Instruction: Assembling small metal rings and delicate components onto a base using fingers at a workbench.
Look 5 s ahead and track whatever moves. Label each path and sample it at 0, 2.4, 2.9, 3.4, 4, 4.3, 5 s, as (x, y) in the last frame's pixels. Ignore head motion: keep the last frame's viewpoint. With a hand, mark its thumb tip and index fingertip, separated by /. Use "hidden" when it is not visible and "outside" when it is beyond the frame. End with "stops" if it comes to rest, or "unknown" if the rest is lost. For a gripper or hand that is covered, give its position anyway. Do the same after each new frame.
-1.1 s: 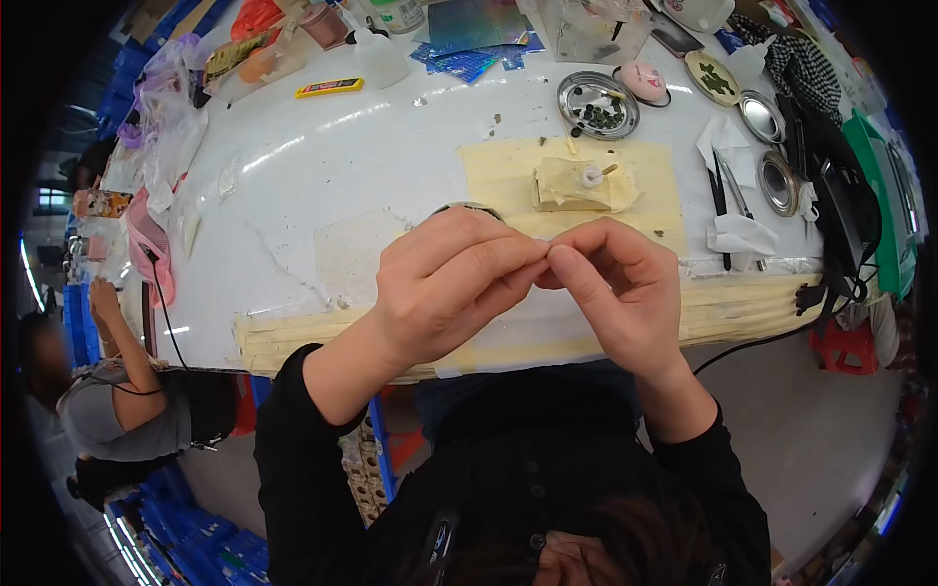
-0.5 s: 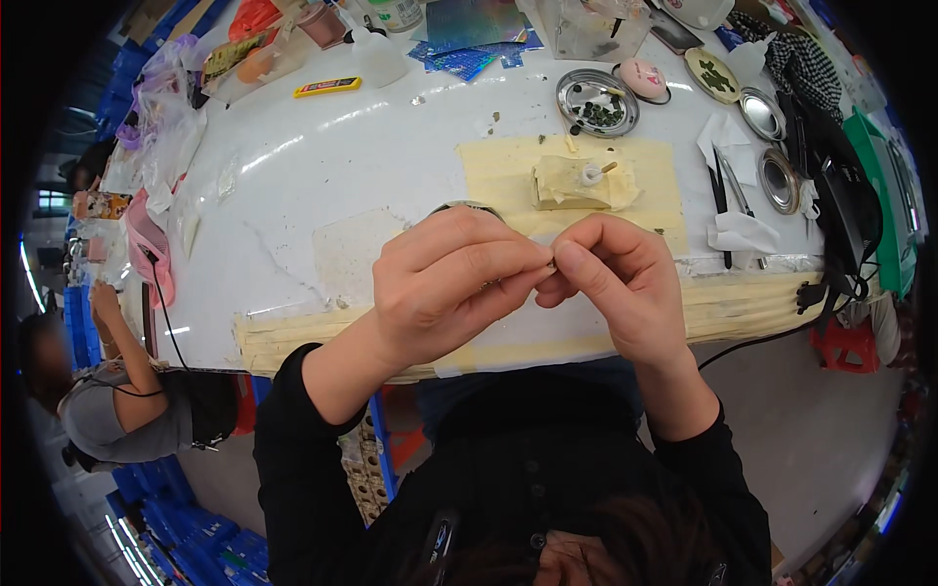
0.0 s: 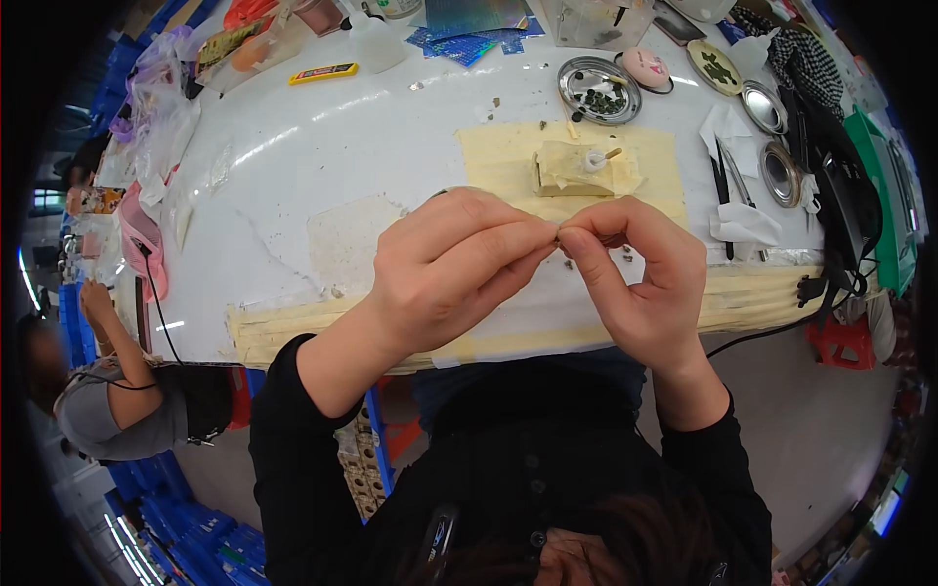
left hand: (525, 238)/(543, 225) (528, 227)/(516, 227) (519, 236)/(514, 227) (538, 243)/(536, 235) (543, 234)/(557, 219) stops

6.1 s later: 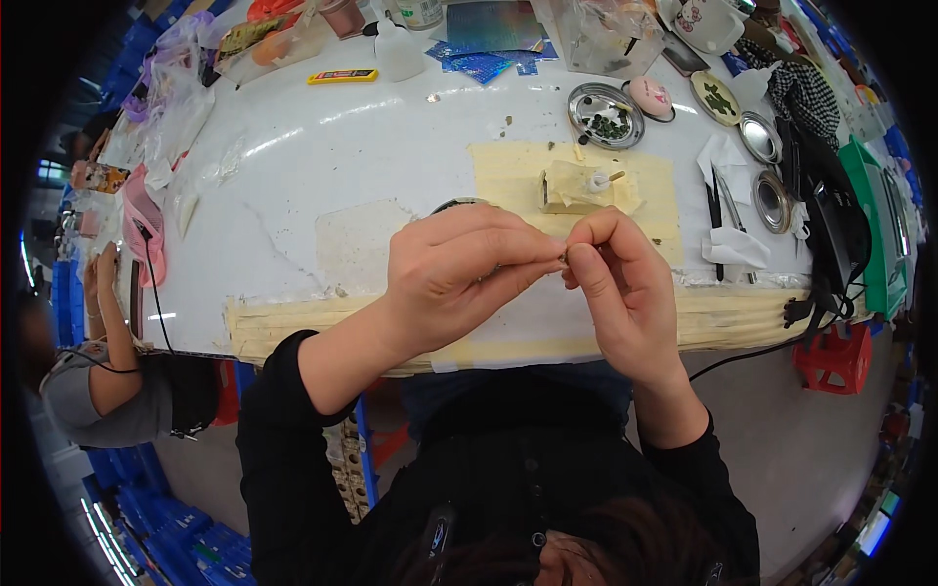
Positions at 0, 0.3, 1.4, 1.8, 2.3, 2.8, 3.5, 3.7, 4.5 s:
small metal component: (564, 258) (561, 257) (558, 262) (565, 281) (565, 283) (575, 300) (560, 280) (557, 276) (569, 279)
left hand: (542, 265)/(553, 244) (539, 260)/(548, 246) (532, 264)/(545, 249) (539, 283)/(554, 269) (538, 283)/(553, 269) (553, 298)/(573, 280) (530, 250)/(542, 234) (537, 273)/(554, 253) (548, 285)/(558, 272)
right hand: (569, 253)/(568, 252) (569, 253)/(568, 252) (563, 267)/(573, 256) (566, 283)/(567, 275) (576, 278)/(571, 277) (588, 292)/(591, 293) (571, 288)/(579, 281) (570, 281)/(578, 274) (664, 254)/(677, 253)

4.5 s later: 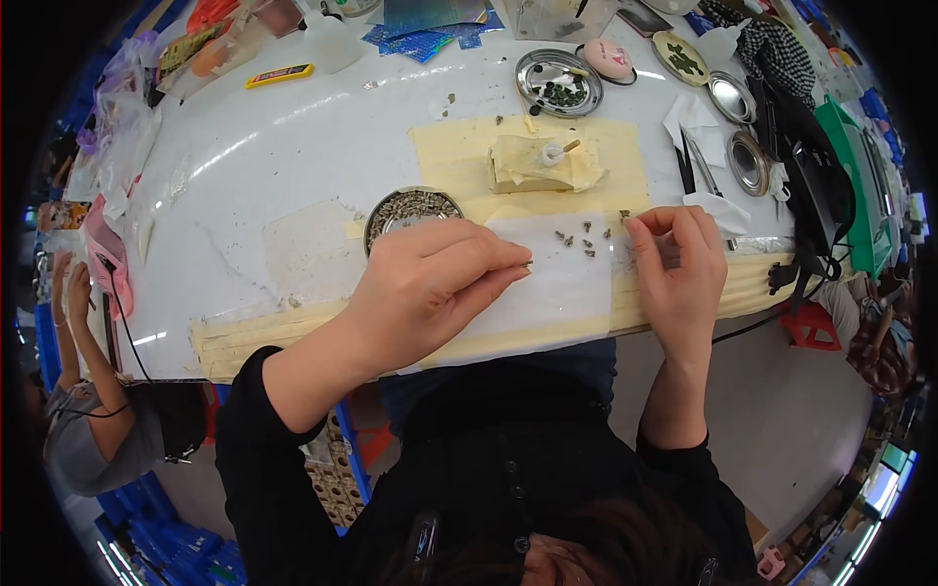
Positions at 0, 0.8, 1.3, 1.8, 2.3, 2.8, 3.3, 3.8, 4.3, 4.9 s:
small metal component: (529, 264) (544, 282) (527, 257) (529, 265) (530, 268) (531, 259) (618, 162) stops
small metal component: hidden hidden hidden hidden hidden hidden (519, 276) (520, 278) (530, 262) (515, 246)
left hand: (507, 273)/(516, 257) (531, 285)/(548, 272) (504, 252)/(524, 254) (509, 265)/(516, 258) (509, 280)/(512, 265) (506, 261)/(514, 253) (477, 207)/(491, 214) (465, 189)/(483, 195) (510, 253)/(518, 250) (499, 258)/(507, 246)
right hand: (634, 227)/(649, 224) (547, 286)/(555, 274) (525, 260)/(540, 248) (532, 261)/(542, 251) (529, 280)/(538, 255) (553, 257)/(554, 249) (656, 171)/(656, 163) (540, 283)/(542, 272) (545, 262)/(549, 254) (532, 247)/(527, 231)

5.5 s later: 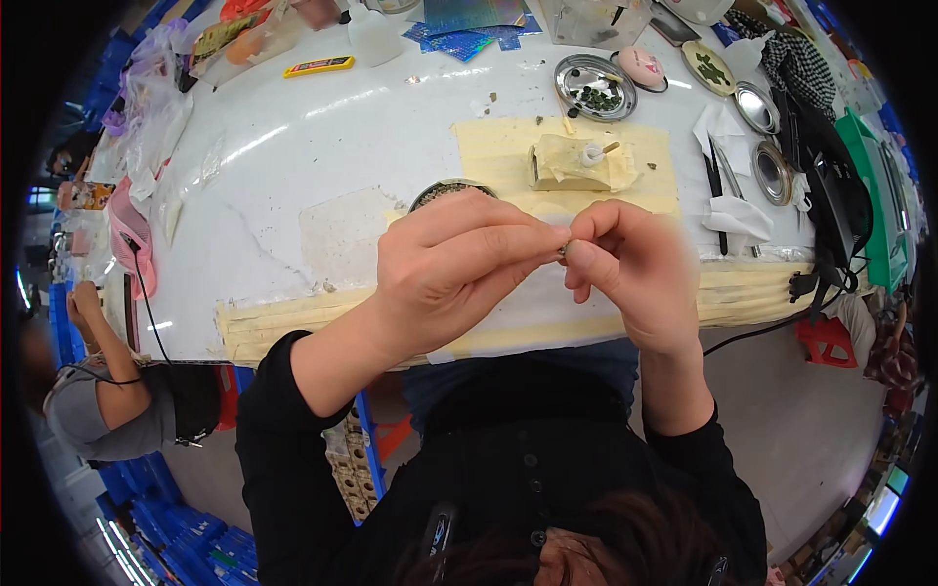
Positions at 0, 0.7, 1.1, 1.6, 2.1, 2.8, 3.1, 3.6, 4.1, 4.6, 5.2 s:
small metal component: (563, 252) (550, 227) (550, 233) (553, 233) (561, 250) (559, 248) (557, 245) (560, 247) (559, 252) (559, 256) (646, 231)
left hand: (538, 254)/(553, 231) (532, 233)/(533, 218) (523, 233)/(533, 219) (525, 239)/(537, 223) (532, 250)/(547, 237) (533, 248)/(548, 236) (531, 248)/(546, 235) (530, 251)/(548, 236) (535, 254)/(551, 242) (530, 256)/(550, 244) (468, 148)/(470, 126)
right hand: (573, 252)/(565, 241) (570, 253)/(565, 213) (561, 260)/(555, 219) (570, 255)/(568, 228) (567, 252)/(563, 248) (565, 250)/(570, 247) (568, 243)/(578, 244) (570, 249)/(575, 246) (559, 255)/(564, 247) (564, 259)/(571, 253) (671, 230)/(679, 229)

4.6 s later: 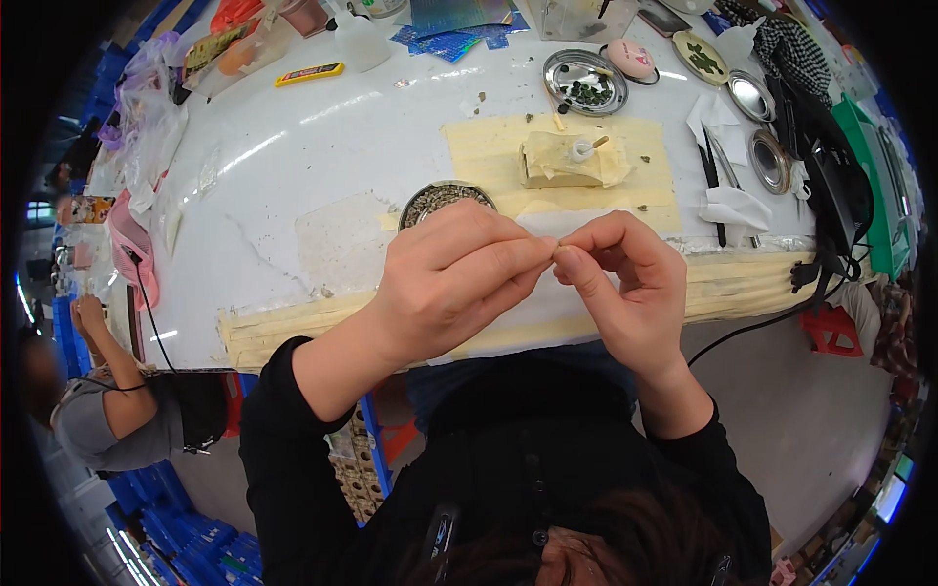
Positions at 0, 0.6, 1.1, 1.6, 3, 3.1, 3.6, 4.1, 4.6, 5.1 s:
small metal component: (555, 253) (642, 226) (642, 226) (642, 226) hidden hidden hidden hidden hidden hidden
small metal component: (529, 117) (529, 117) (529, 117) hidden (525, 198) (526, 202) (522, 187) (521, 189) (525, 200) (526, 200)
left hand: (525, 255)/(544, 242) (459, 150)/(460, 127) (484, 91)/(480, 87) (523, 116)/(507, 111) (512, 202)/(527, 195) (511, 203)/(526, 196) (502, 207)/(506, 184) (501, 202)/(505, 181) (504, 212)/(511, 193) (501, 214)/(510, 193)
right hand: (559, 256)/(565, 251) (668, 224)/(676, 223) (662, 227)/(668, 226) (664, 228)/(669, 225) (546, 207)/(553, 195) (548, 210)/(556, 199) (552, 218)/(547, 182) (548, 221)/(542, 179) (554, 214)/(526, 197) (554, 211)/(540, 199)

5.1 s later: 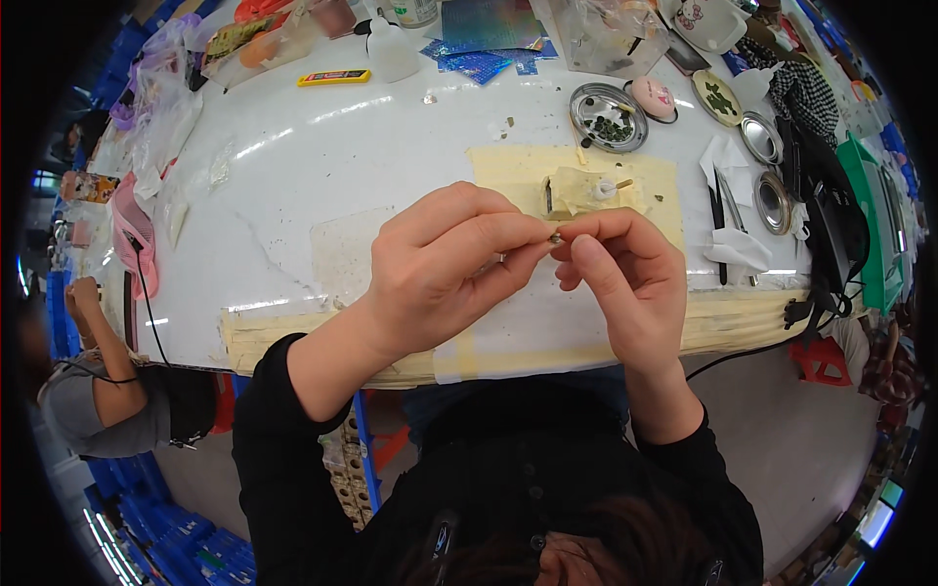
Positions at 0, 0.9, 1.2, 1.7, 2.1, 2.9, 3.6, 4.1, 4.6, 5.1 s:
small metal component: (555, 237) (566, 262) (567, 266) (561, 255) (563, 249) stops
needle applicator with yellow handle: (623, 183) (623, 183) (623, 183) (623, 183) (623, 183) (623, 183) (638, 184) (627, 230) (625, 230) (646, 183)
left hand: (524, 245)/(538, 227) (527, 265)/(558, 244) (530, 268)/(558, 250) (530, 260)/(547, 241) (538, 261)/(550, 239) (530, 262)/(543, 241) (529, 244)/(540, 231) (531, 250)/(544, 234) stops
right hand: (576, 248)/(563, 234) (576, 252)/(551, 254) (578, 253)/(562, 254) (574, 251)/(566, 251) (567, 260)/(575, 250) (572, 256)/(576, 238) (650, 186)/(659, 178) (645, 230)/(634, 218) (645, 230)/(634, 218) (653, 183)/(659, 185)

